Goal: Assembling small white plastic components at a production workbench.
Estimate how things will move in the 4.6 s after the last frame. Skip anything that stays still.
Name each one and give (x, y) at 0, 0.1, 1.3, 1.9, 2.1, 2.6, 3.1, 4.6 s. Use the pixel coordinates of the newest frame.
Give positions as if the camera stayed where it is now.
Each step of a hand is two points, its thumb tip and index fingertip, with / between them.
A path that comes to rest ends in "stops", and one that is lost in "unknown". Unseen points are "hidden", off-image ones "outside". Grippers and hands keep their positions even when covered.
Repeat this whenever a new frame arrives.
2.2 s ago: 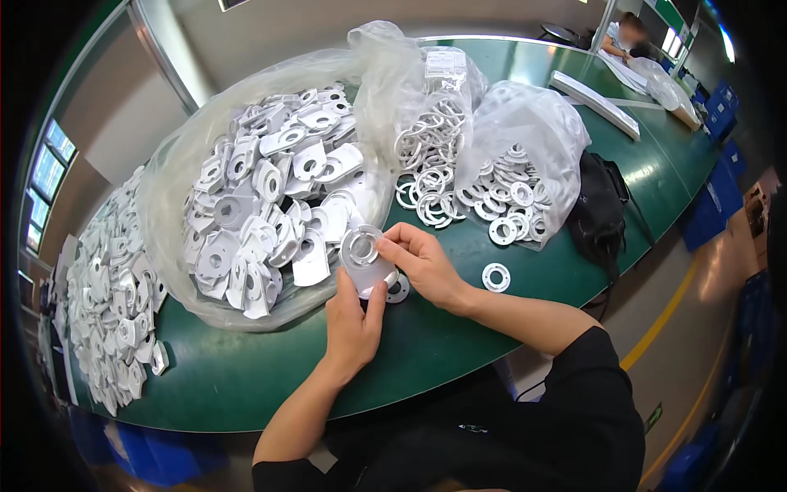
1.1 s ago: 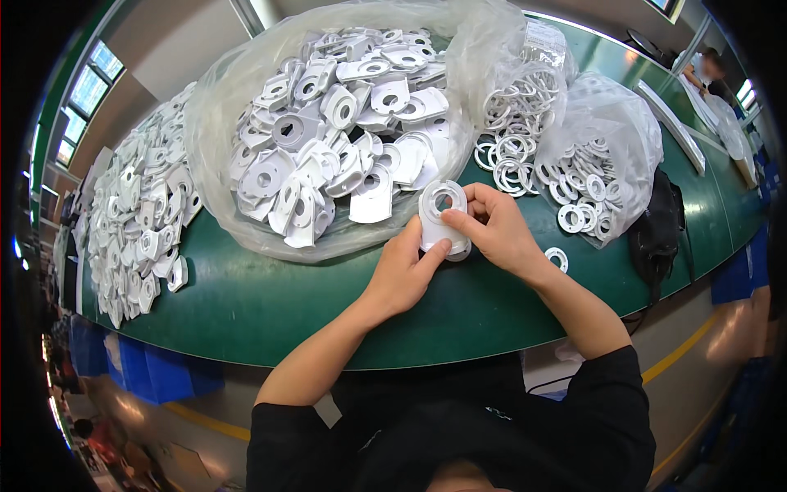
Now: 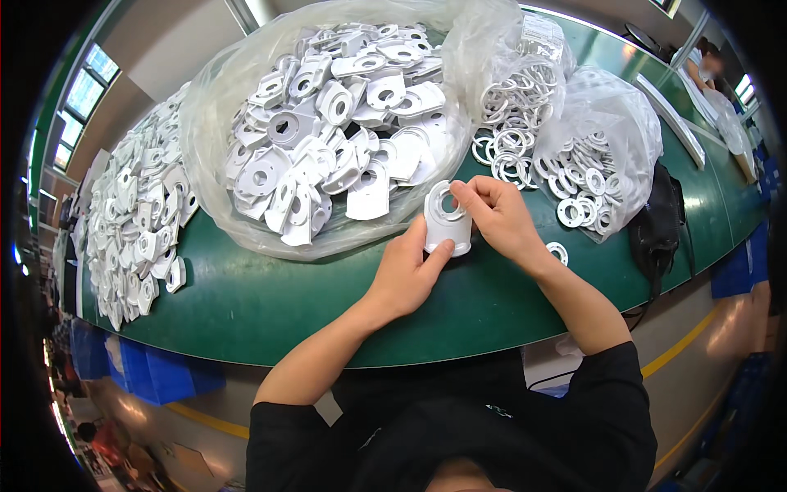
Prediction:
left hand: (449, 244)/(443, 222) (450, 246)/(442, 222) (447, 241)/(441, 223) (449, 242)/(437, 227) (452, 242)/(440, 224) (450, 240)/(436, 228) (449, 241)/(440, 222) (272, 129)/(262, 132)
right hand: (454, 194)/(453, 204) (451, 199)/(454, 207) (454, 205)/(452, 187) (452, 213)/(453, 189) (455, 197)/(452, 184) (454, 207)/(447, 181) (454, 214)/(448, 183) (463, 252)/(451, 215)

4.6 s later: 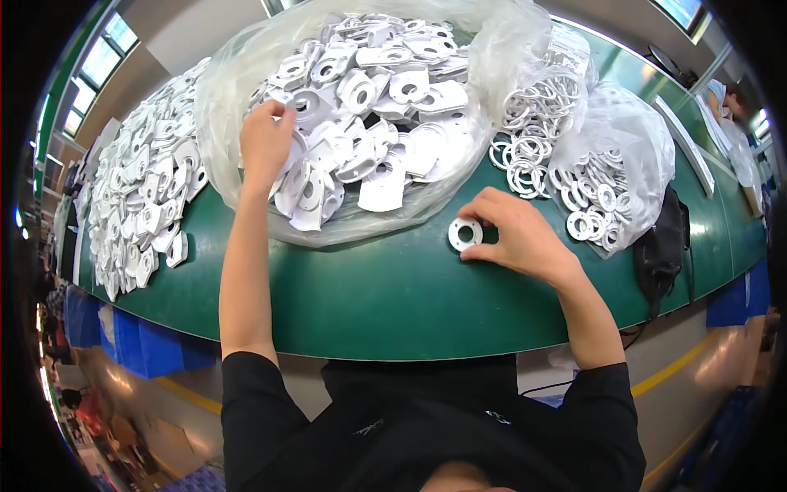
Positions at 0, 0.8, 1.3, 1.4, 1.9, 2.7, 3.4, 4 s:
white plastic plate with round hole: hidden (439, 245) (443, 239) (441, 237) (440, 226) (440, 226) (454, 248) (456, 244)
flat white plastic washer: (465, 234) (429, 225) (441, 219) (441, 217) (441, 210) (442, 209) (460, 233) (457, 228)
white C-shaped plastic ring: hidden (505, 155) (553, 128) (558, 123) (499, 162) (441, 207) (457, 229) (456, 222)
left hand: (293, 111)/(282, 113) (440, 228)/(443, 192) (451, 227)/(456, 206) (448, 223)/(455, 214) (442, 235)/(446, 202) (440, 222)/(445, 198) (452, 236)/(452, 225) (440, 225)/(442, 224)
right hand: (473, 253)/(465, 216) (506, 173)/(508, 147) (548, 140)/(547, 131) (555, 138)/(552, 127) (513, 175)/(506, 161) (476, 238)/(452, 225) (467, 215)/(460, 210) (466, 200)/(461, 204)

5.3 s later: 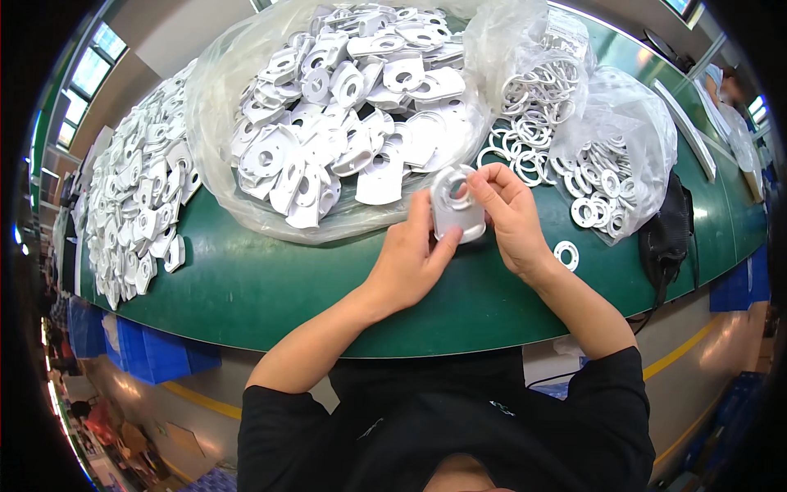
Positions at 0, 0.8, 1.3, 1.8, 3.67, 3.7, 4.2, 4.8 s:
white plastic plate with round hole: (457, 205) (455, 209) (462, 219) (461, 216) (423, 192) (427, 190) (412, 212) (422, 199)
flat white plastic washer: (457, 189) (455, 193) (462, 203) (463, 200) hidden hidden (454, 245) (454, 245)
white C-shaped plastic ring: (456, 186) (454, 190) (463, 201) (461, 198) (450, 205) (452, 212) (469, 180) (472, 200)
left hand: (457, 230)/(438, 198) (454, 232)/(442, 207) (456, 243)/(442, 219) (460, 239)/(445, 218) (437, 208)/(423, 174) (432, 202)/(424, 177) (387, 169)/(416, 196) (385, 172)/(429, 176)
right hand: (474, 176)/(468, 183) (465, 195)/(469, 186) (458, 212)/(476, 198) (468, 187)/(472, 190) (469, 202)/(472, 201) (470, 201)/(476, 203) (501, 163)/(504, 171) (555, 239)/(551, 219)

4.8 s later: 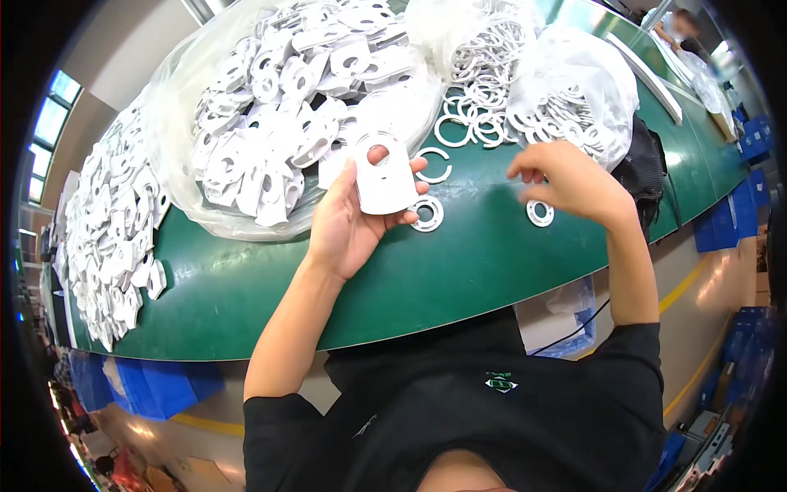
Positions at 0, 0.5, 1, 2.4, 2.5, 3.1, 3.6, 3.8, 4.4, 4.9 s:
white plastic plate with round hole: (385, 175) (407, 188) (388, 185) (396, 187) (404, 191) (413, 216) (416, 173) (419, 185) (397, 186) (400, 172)
flat white plastic washer: (540, 210) (410, 173) (383, 165) (392, 169) (402, 175) (412, 201) (403, 166) (405, 184) (387, 169) (394, 156)
white C-shaped plastic ring: (453, 130) (453, 131) (453, 131) (400, 155) (408, 159) (415, 194) (407, 165) (409, 184) (390, 166) (396, 154)
left hand: (344, 155)/(388, 151) (360, 155)/(421, 157) (371, 163)/(394, 155) (396, 183)/(401, 154) (405, 189)/(409, 161) (397, 185)/(388, 199) (390, 174)/(399, 170) (384, 173)/(400, 188) (394, 173)/(383, 173) (404, 189)/(386, 167)
right hand: (527, 196)/(520, 176) (441, 181)/(429, 145) (466, 146)/(465, 138) (422, 160)/(404, 146) (420, 155)/(405, 143) (416, 178)/(423, 174) (416, 141)/(410, 152) (410, 158)/(408, 161) (402, 158)/(396, 160) (408, 166)/(412, 148)

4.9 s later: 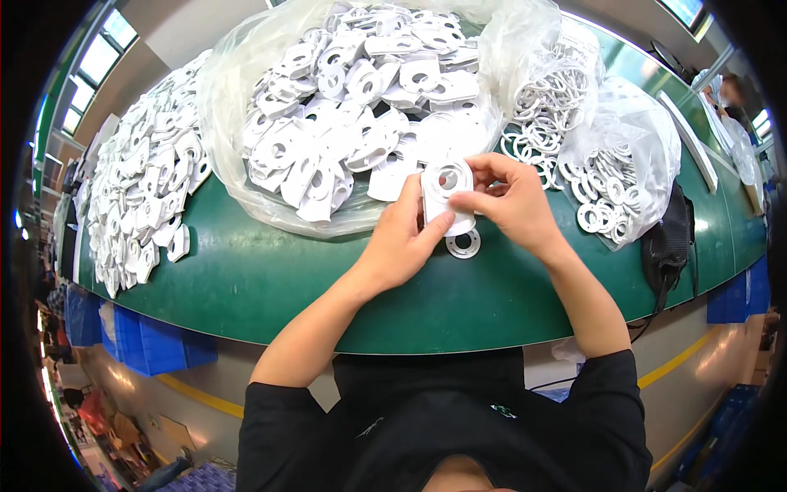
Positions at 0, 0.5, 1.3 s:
white plastic plate with round hole: (449, 197) (248, 92) hidden
left hand: (450, 213)/(437, 188) (225, 107)/(242, 109) (287, 151)/(280, 151)
right hand: (458, 192)/(464, 175) (522, 151)/(524, 147) (578, 172)/(587, 161)

